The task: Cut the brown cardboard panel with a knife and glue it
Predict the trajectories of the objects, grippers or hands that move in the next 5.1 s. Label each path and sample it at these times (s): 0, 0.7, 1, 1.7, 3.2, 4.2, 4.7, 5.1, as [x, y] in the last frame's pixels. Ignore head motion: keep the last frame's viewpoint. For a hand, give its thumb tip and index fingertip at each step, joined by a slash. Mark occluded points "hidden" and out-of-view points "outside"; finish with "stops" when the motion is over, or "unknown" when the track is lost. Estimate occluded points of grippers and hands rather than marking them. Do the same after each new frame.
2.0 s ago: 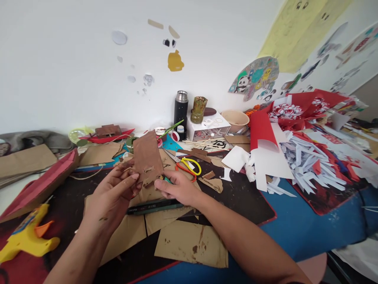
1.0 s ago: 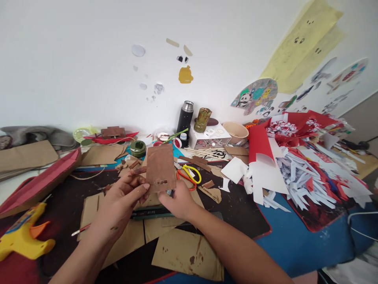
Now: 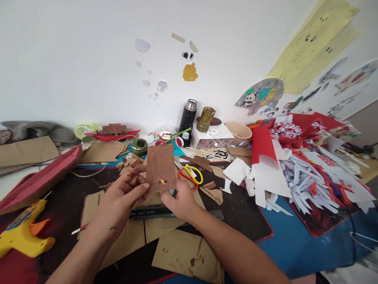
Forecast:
teal lighter: [172, 192] [174, 191] [175, 193] [181, 177] [176, 183] [176, 184] [173, 188] [174, 187]
left hand: [154, 183]/[147, 168] [153, 184]/[146, 168] [153, 185]/[146, 168] [152, 184]/[143, 167] [154, 181]/[146, 175] [158, 182]/[152, 174] [154, 180]/[145, 175] [153, 179]/[144, 175]
right hand: [160, 193]/[166, 195] [160, 192]/[166, 195] [157, 193]/[154, 192] [171, 173]/[171, 181] [159, 185]/[162, 182] [157, 186]/[161, 182] [152, 193]/[156, 186] [156, 189]/[156, 188]

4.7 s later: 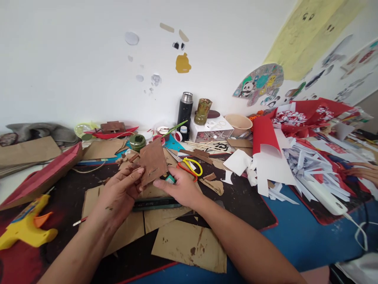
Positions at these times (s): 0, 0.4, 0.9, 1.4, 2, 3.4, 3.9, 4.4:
brown cardboard panel with slot: [153, 162] [153, 162] [156, 163] [158, 165] [158, 166] [155, 165] [161, 173] [153, 163]
teal lighter: [170, 178] [171, 178] [168, 182] [167, 185] [167, 185] [170, 184] [174, 175] [178, 166]
left hand: [149, 170]/[141, 166] [149, 169]/[140, 166] [152, 172]/[144, 167] [153, 171]/[149, 166] [154, 171]/[149, 166] [151, 170]/[145, 165] [148, 176]/[146, 165] [147, 169]/[138, 163]
right hand: [148, 183]/[154, 178] [151, 179]/[153, 180] [151, 184]/[155, 187] [153, 187]/[157, 192] [153, 188]/[155, 193] [154, 184]/[155, 187] unknown

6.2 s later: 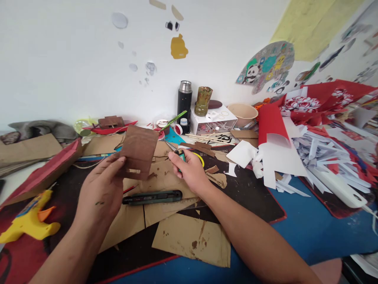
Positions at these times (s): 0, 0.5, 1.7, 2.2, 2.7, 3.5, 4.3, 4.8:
brown cardboard panel with slot: [138, 152] [150, 155] [125, 145] [128, 144] [129, 145] hidden [131, 145] [132, 147]
teal lighter: [181, 156] [177, 160] [174, 165] [167, 175] [166, 175] [170, 172] [167, 177] [166, 176]
left hand: [130, 156]/[126, 157] [145, 163]/[142, 159] [136, 157]/[130, 157] [138, 159]/[132, 161] [141, 161]/[136, 161] unknown
right hand: [164, 152]/[175, 161] [161, 156]/[169, 166] [155, 165]/[161, 166] [149, 178]/[146, 165] [148, 180]/[145, 165] [152, 174]/[150, 161] [148, 179]/[146, 165] [148, 180]/[145, 166]

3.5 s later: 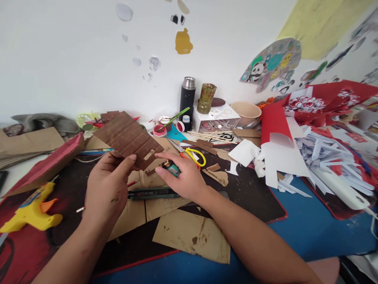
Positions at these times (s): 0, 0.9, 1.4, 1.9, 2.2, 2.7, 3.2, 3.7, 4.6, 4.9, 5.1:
brown cardboard panel with slot: hidden [134, 140] [135, 141] [132, 141] [130, 141] [139, 145] [145, 148] [141, 146] [156, 154] stops
teal lighter: [172, 168] [169, 172] [168, 172] [168, 175] [178, 161] [176, 162] [173, 165] [175, 163] stops
right hand: [154, 169]/[152, 156] [151, 174]/[148, 160] [150, 175]/[147, 161] [150, 176]/[146, 162] [160, 160]/[160, 152] [160, 157]/[166, 161] [152, 165]/[161, 168] [156, 159]/[165, 164] [156, 159]/[163, 162] stops

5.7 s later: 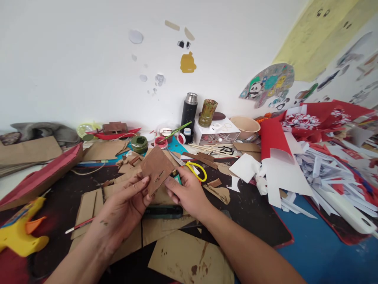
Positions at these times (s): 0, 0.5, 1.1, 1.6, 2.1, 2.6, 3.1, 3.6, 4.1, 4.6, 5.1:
teal lighter: [177, 179] [174, 180] [171, 180] [172, 190] [168, 179] [168, 178] [165, 183] [169, 178] stops
right hand: [157, 177]/[163, 180] [156, 179]/[161, 180] [156, 180]/[153, 185] [158, 176]/[163, 183] [172, 166]/[172, 169] [173, 166]/[173, 170] [170, 169]/[171, 171] [174, 165]/[173, 169] stops

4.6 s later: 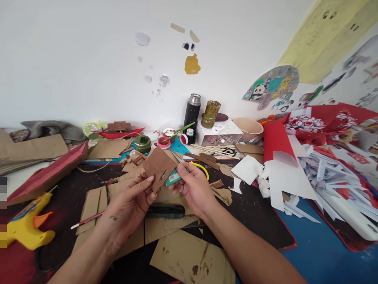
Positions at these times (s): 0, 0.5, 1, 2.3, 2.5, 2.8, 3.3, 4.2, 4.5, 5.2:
teal lighter: [173, 178] [173, 178] [173, 179] [175, 177] [168, 183] [175, 176] [170, 182] [185, 185] [186, 188] [185, 195]
right hand: [177, 165]/[176, 171] [176, 164]/[176, 171] [177, 164]/[177, 171] [178, 164]/[177, 171] [174, 167]/[174, 174] [181, 161]/[180, 169] [174, 165]/[173, 171] [181, 159]/[178, 173] [179, 161]/[176, 173] [172, 167]/[174, 179]

